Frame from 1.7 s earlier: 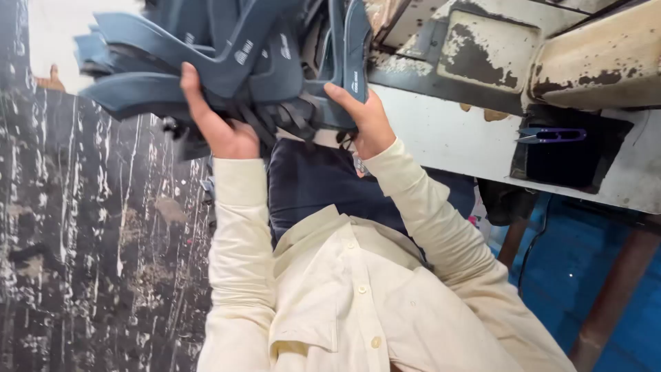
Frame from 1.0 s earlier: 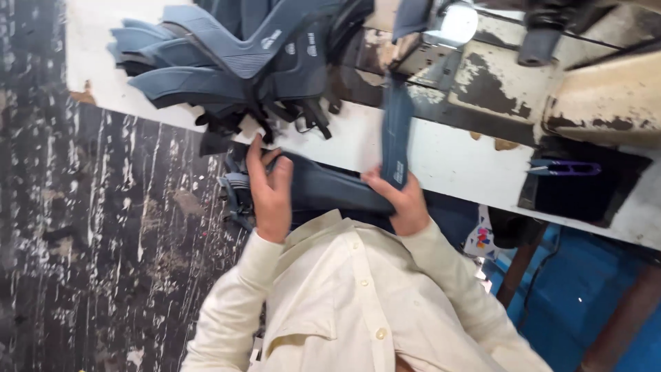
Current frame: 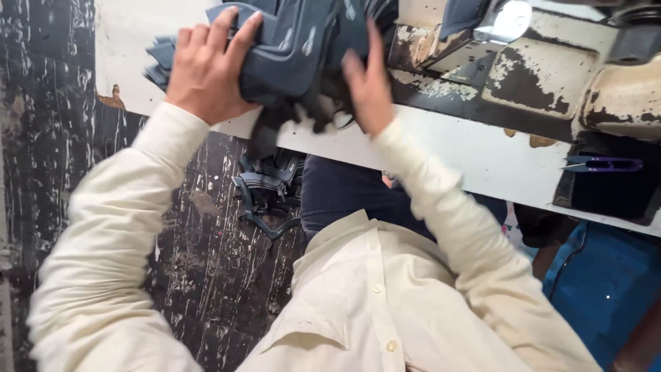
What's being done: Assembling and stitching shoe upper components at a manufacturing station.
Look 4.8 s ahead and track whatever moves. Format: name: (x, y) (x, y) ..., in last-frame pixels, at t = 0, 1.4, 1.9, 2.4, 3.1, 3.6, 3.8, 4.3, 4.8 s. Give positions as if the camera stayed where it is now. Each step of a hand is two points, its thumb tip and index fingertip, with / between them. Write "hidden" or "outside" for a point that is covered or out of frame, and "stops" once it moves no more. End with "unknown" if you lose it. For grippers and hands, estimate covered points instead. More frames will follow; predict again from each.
large pile of blue shoe uppers: (274, 72) (288, 61) (286, 82) (287, 93) (289, 111) (302, 128) stops
small bunch of blue shoe uppers: (284, 52) (315, 63) (306, 83) hidden hidden hidden hidden hidden hidden
shoe upper with dark lining: hidden hidden hidden hidden (409, 226) (371, 215) (254, 233) (311, 75) hidden
stack of blue shoe uppers: hidden hidden hidden hidden hidden hidden hidden (333, 82) (293, 92)
left hand: (264, 95)/(259, 16) outside outside/(248, 5) unknown
right hand: (348, 56)/(368, 17) (311, 95)/(365, 48) (303, 122)/(357, 27) (341, 159)/(356, 132) (438, 287)/(429, 266) (467, 244)/(468, 219) (496, 243)/(535, 208) (483, 259)/(485, 244) (475, 256)/(478, 248)

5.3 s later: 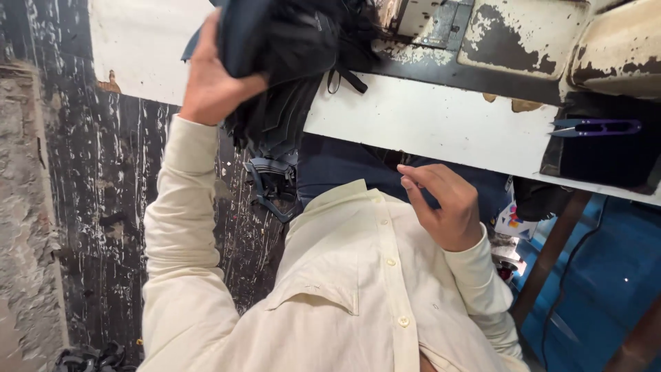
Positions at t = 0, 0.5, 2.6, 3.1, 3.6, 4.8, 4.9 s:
stack of blue shoe uppers: (284, 41) (399, 128) hidden (580, 49) stops
blue Cool Walk shoe upper: hidden hidden hidden (589, 37) (472, 126) (453, 67) (456, 67)
left hand: (260, 78)/(232, 12) (376, 217)/(356, 136) (405, 65)/(405, 25) (403, 67)/(394, 20) (453, 97)/(460, 51) outside (443, 5)/outside
right hand: (408, 176)/(405, 164) (410, 150)/(422, 90) unknown

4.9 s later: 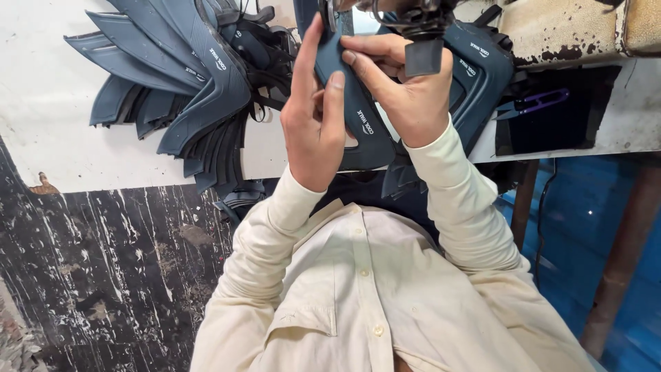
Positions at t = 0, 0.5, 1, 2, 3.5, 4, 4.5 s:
blue Cool Walk shoe upper: (364, 129) (363, 125) (351, 118) (326, 94) (325, 19) (321, 21) (306, 12)
left hand: (334, 74)/(310, 25) (336, 77)/(310, 25) (326, 67)/(303, 17) (318, 95)/(285, 37) (325, 14)/outside (317, 22)/(317, 2) (320, 21)/(313, 23)

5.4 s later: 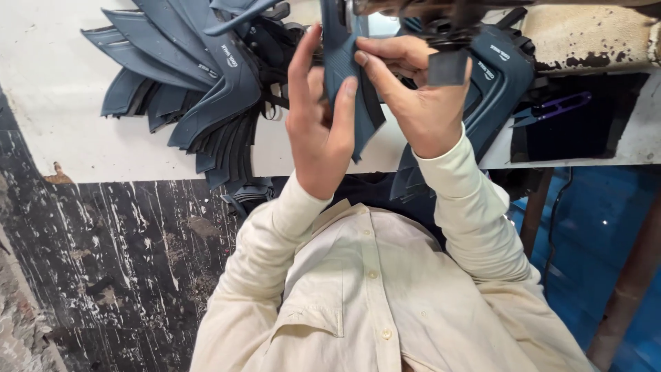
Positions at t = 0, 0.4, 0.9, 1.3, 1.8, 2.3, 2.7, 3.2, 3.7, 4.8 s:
stack of blue shoe uppers: (491, 93) (491, 93) (491, 93) (491, 93) (491, 93) (467, 121) (477, 107) stops
blue Cool Walk shoe upper: (341, 57) (344, 43) (333, 11) (338, 27) (338, 27) (338, 27) (338, 27) hidden hidden hidden
blue Cool Walk shoe upper: (506, 60) (506, 60) (508, 59) (510, 58) (500, 68) (544, 71) (373, 165) (371, 140) (354, 116) (335, 28)
left hand: (349, 83)/(311, 37) (347, 106)/(315, 52) (333, 37)/outside (328, 74)/(314, 57) (391, 120)/(389, 103) (442, 174)/(427, 125) (359, 132)/(323, 82) (341, 72)/(320, 33) (351, 125)/(309, 68) outside/(315, 4)
right hand: (367, 59)/(365, 40) (370, 61)/(368, 40) (453, 56)/(463, 30) (505, 67)/(521, 37) (499, 85)/(518, 36) (533, 93)/(554, 56) (396, 169)/(413, 126) (367, 62)/(365, 42) (371, 57)/(367, 38) (376, 56)/(372, 41)

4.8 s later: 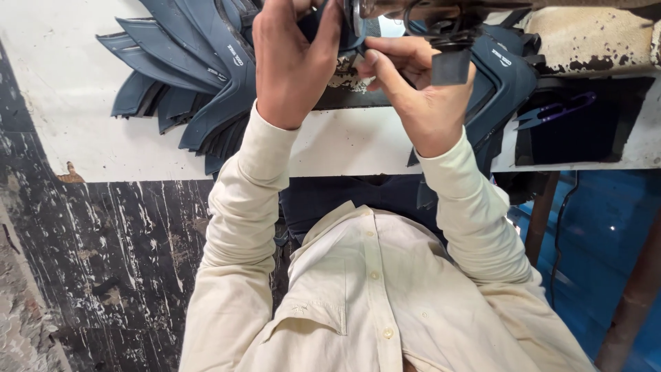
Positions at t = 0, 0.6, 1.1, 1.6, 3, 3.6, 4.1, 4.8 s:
blue Cool Walk shoe upper: (336, 29) (332, 47) (328, 34) (326, 22) (336, 46) (323, 27) (326, 38) hidden
blue Cool Walk shoe upper: (506, 67) (506, 67) (506, 67) (506, 67) (474, 64) (450, 150) (363, 173) (365, 130)
left hand: (332, 1)/(317, 7) (329, 32)/(330, 23) (327, 14)/(325, 0) (330, 26)/outside (340, 105)/(305, 57) (332, 57)/(317, 3) (350, 137)/(336, 94) (343, 71)/(321, 34)
right hand: (376, 57)/(372, 42) (554, 101)/(557, 83) unknown

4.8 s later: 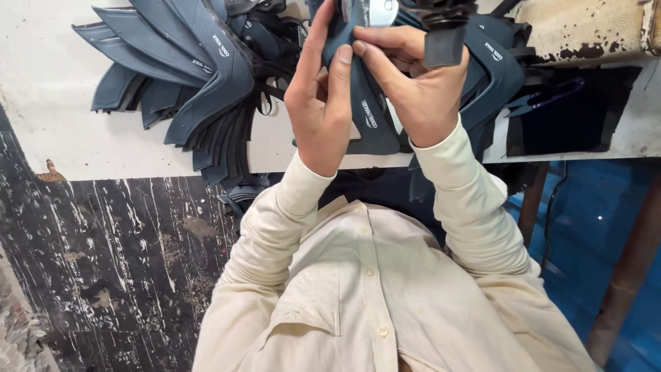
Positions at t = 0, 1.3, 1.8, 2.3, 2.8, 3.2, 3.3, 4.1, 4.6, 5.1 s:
blue Cool Walk shoe upper: (369, 119) (338, 18) (348, 27) (335, 26) (319, 13) (328, 54) (331, 66) (345, 49) (329, 25) hidden
blue Cool Walk shoe upper: hidden hidden hidden hidden hidden hidden hidden (491, 66) (468, 136) (374, 153)
left hand: (346, 57)/(324, 16) outside (347, 23)/outside (333, 12)/outside (334, 26)/outside (345, 53)/(340, 31) (344, 67)/(331, 31) (341, 97)/(311, 40) (335, 47)/(329, 9) (347, 104)/(326, 59)
right hand: (367, 48)/(364, 29) (375, 49)/(371, 31) (597, 101)/(609, 76) (655, 152)/outside (612, 158)/(627, 144) (392, 91)/(390, 68) (366, 71)/(365, 47) (462, 52)/(485, 26) (444, 130)/(483, 107) (371, 86)/(374, 60)

